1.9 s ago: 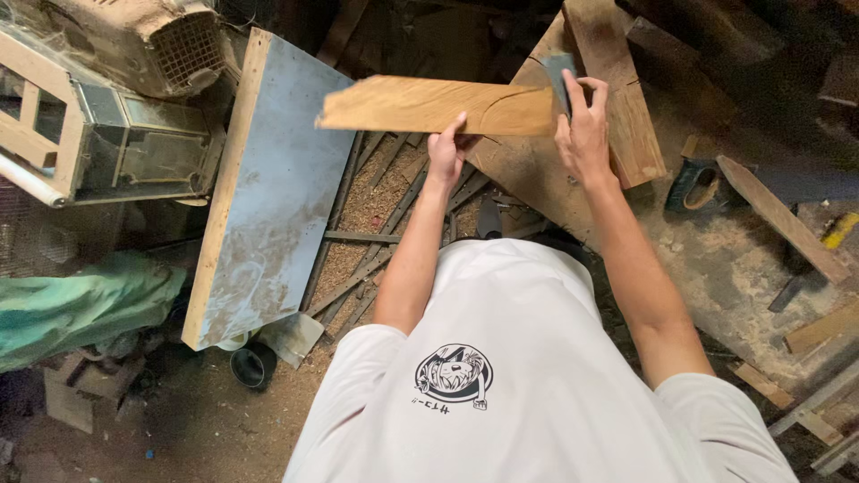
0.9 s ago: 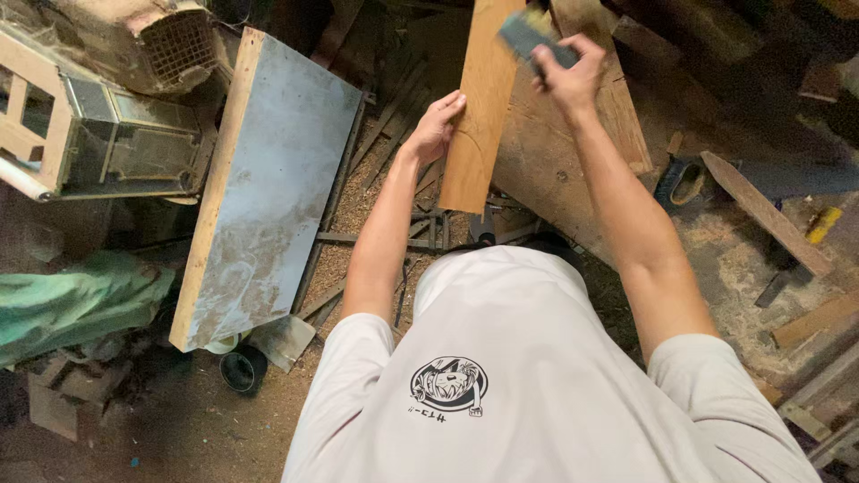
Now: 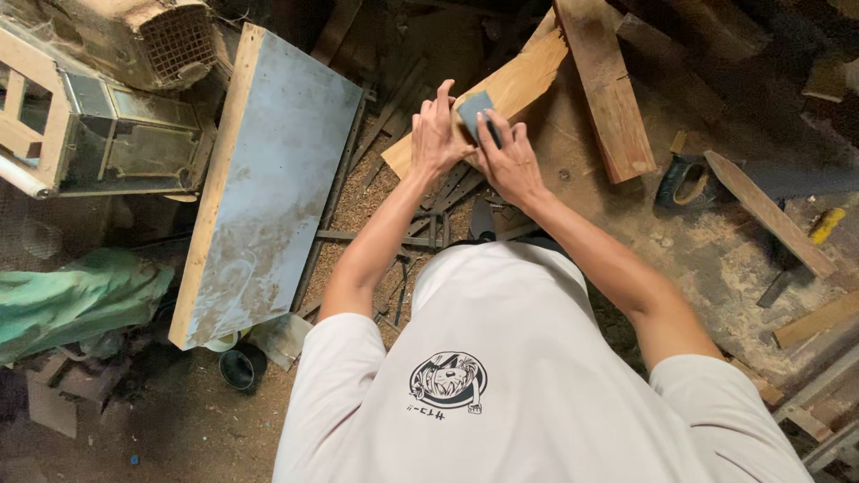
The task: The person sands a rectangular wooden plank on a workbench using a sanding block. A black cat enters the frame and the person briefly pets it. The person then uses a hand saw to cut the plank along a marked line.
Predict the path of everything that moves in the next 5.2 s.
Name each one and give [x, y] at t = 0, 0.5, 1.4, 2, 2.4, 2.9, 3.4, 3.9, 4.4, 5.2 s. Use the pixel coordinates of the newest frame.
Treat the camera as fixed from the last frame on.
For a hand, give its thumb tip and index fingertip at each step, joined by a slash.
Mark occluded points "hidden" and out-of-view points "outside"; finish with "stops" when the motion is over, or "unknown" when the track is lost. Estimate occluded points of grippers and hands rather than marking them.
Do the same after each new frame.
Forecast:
thin orange-brown plank with a broken end: [489, 97] [490, 121] [476, 138] [487, 120] [487, 119] [465, 107] [473, 145] [476, 149] [468, 156] [475, 147]
grey sanding block: [478, 117] [469, 140] [554, 69] [535, 117] [537, 122] [552, 97] [541, 86] [555, 103] [535, 94] [553, 86]
left hand: [478, 146]/[449, 82] [467, 171]/[455, 101] [463, 183]/[448, 118] [469, 175]/[452, 120] [472, 175]/[456, 124] [453, 142]/[452, 110] [460, 160]/[462, 142] [480, 152]/[481, 133] [487, 149]/[491, 143] [489, 145]/[491, 131]
right hand: [479, 151]/[481, 116] [484, 175]/[457, 143] [581, 107]/[546, 77] [546, 137]/[534, 99] [545, 151]/[561, 108] [533, 119]/[556, 110] [541, 106]/[549, 65] [549, 111]/[568, 72] [543, 104]/[541, 77] [551, 121]/[557, 87]

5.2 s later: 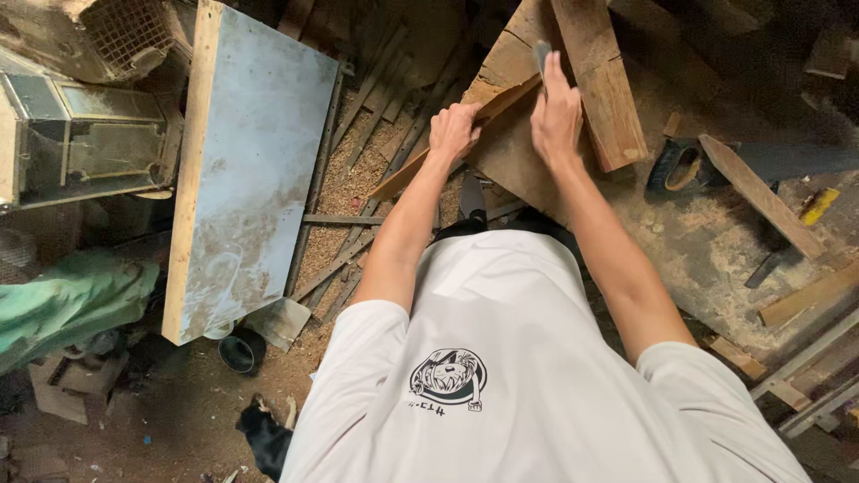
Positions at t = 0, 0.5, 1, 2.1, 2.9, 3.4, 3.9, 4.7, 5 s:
thin orange-brown plank with a broken end: [463, 130] [461, 126] [461, 127] [457, 128] [455, 129] [456, 124] [456, 123] [525, 104] [555, 105]
grey sanding block: [544, 62] [538, 71] [509, 75] [506, 77] [526, 66] [503, 74] [536, 91] [646, 80] [642, 95]
left hand: [477, 127]/[479, 112] [477, 124]/[479, 109] [475, 126]/[479, 110] [470, 127]/[473, 110] [470, 125]/[471, 108] [474, 121]/[475, 103] [470, 119]/[470, 96] [546, 100]/[534, 93] [586, 101]/[576, 89]
right hand: [543, 99]/[548, 62] [532, 110]/[527, 64] [532, 108]/[506, 71] [527, 100]/[527, 69] [523, 97]/[521, 56] [518, 110]/[501, 69] [544, 102]/[538, 68] [626, 104]/[662, 71] [619, 113]/[658, 80]

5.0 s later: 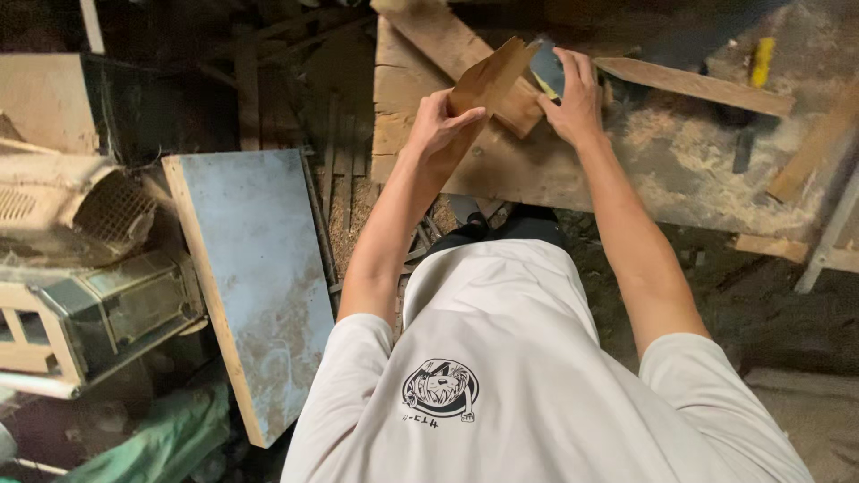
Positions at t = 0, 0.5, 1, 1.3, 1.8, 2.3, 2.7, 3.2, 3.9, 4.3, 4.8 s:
thin orange-brown plank with a broken end: [459, 123] [469, 108] [461, 113] [445, 97] [365, 51] [356, 31] [374, 41] [420, 101] [482, 136] [574, 104] [580, 89]
grey sanding block: [548, 70] [520, 75] stops
hand saw with a dark handle: [674, 43] [644, 49] [642, 56] [645, 65] [594, 84] [581, 100] [577, 107] [640, 89] [712, 121] [752, 142] [717, 127]
thick wooden board: [456, 54] [456, 54] [456, 54] [456, 54] [456, 54] [456, 54] [420, 67] [494, 85] [603, 111] [650, 125] [650, 125]
left hand: [482, 109]/[474, 100] [484, 91]/[451, 102] [473, 99]/[448, 103] [458, 73]/[426, 46] outside outside outside [406, 54]/[385, 80] [516, 89]/[484, 85] [631, 77]/[620, 67] [632, 106]/[623, 44]
right hand: [536, 95]/[556, 49] [546, 101]/[556, 83] [526, 117]/[563, 88] [544, 108]/[568, 109] [507, 127]/[541, 112] [489, 134]/[520, 132] [490, 135]/[510, 133] [563, 110]/[594, 107] [624, 164]/[642, 144] [661, 186]/[651, 189] [634, 190]/[628, 203]

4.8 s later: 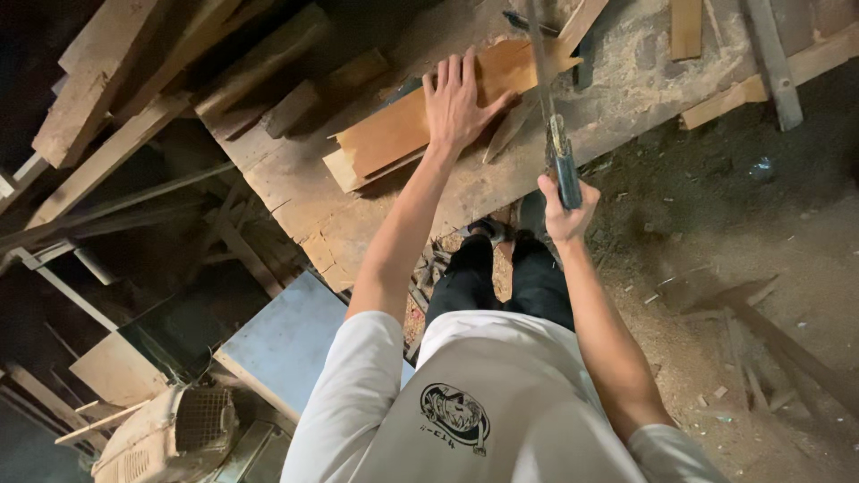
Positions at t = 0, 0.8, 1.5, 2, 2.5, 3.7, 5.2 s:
hand saw with a dark handle: [546, 94] [543, 111] [541, 102] [543, 113] [539, 121] [540, 138] [623, 88]
left hand: [512, 95]/[469, 48] [499, 73]/[485, 70] [502, 79]/[472, 84] [506, 75]/[476, 85] [505, 71]/[476, 81] [503, 70]/[474, 79] [501, 74]/[474, 86]
right hand: [546, 176]/[553, 188] [528, 198]/[533, 207] [524, 188]/[536, 208] [522, 191]/[533, 207] [523, 203]/[531, 219] [529, 220]/[536, 237] [600, 178]/[597, 176]

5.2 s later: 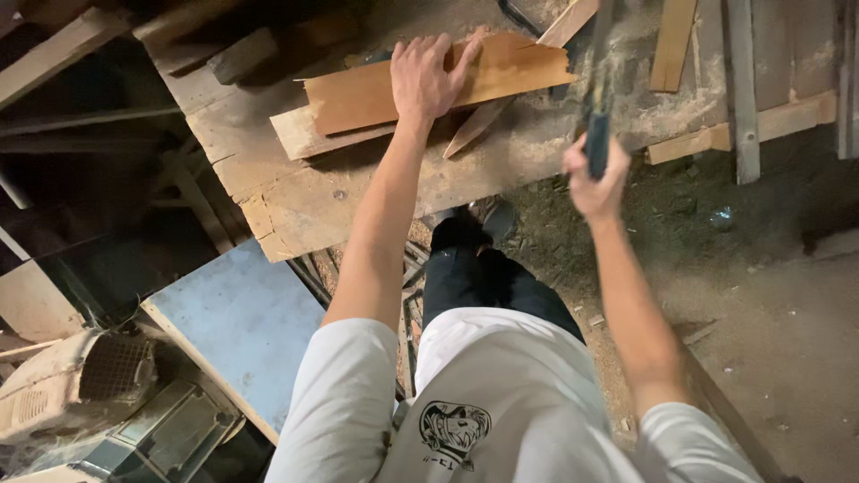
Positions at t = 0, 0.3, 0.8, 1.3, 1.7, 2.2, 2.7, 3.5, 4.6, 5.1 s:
hand saw with a dark handle: [601, 56] [531, 66] [513, 68] [514, 79] [515, 100] [519, 130] [516, 98] [515, 119] [508, 89] [514, 122]
left hand: [473, 46]/[445, 60] [472, 43]/[445, 56] [471, 41]/[445, 53] [470, 41]/[445, 51] [471, 39]/[446, 51] [473, 37]/[443, 51] [471, 42]/[445, 48] [471, 40]/[434, 40] [464, 35]/[429, 31] [467, 37]/[430, 43]
right hand: [580, 154]/[577, 152] [514, 152]/[524, 173] [502, 153]/[507, 171] [506, 164]/[511, 181] [511, 190]/[515, 203] [516, 223]/[524, 242] [513, 189]/[521, 207] [512, 207]/[522, 228] [505, 179]/[513, 195] [510, 209]/[519, 227]

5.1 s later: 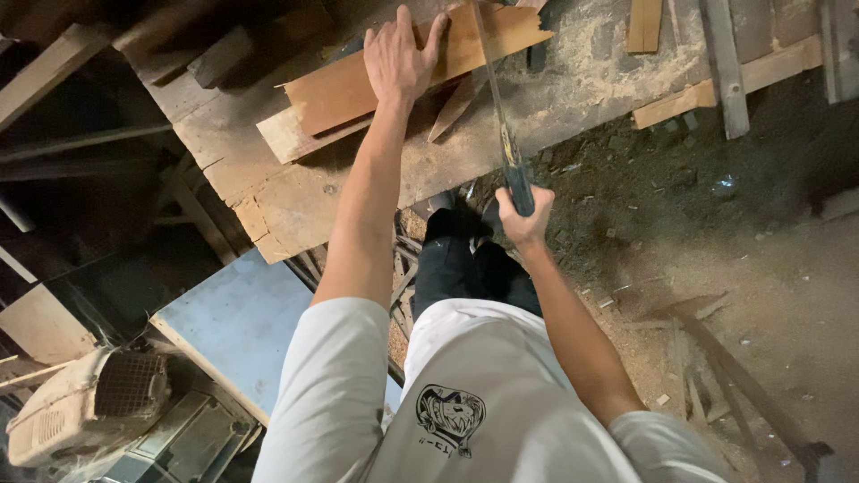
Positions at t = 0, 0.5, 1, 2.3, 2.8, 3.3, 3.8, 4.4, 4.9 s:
hand saw with a dark handle: [497, 99] [499, 85] [503, 113] [492, 94] [495, 111] [496, 120] [499, 128] [496, 109] [496, 103]
left hand: [441, 19]/[407, 29] [446, 21]/[410, 30] [446, 21]/[412, 31] [440, 18]/[403, 6] [441, 22]/[406, 17] [439, 21]/[402, 7] [441, 21]/[403, 20] stops
right hand: [501, 187]/[511, 205] [509, 182]/[518, 199] [506, 203]/[514, 221] [498, 179]/[507, 196] [498, 198]/[510, 218] [502, 211]/[511, 229] [501, 213]/[508, 234] [497, 199]/[506, 219] [496, 196]/[508, 218]

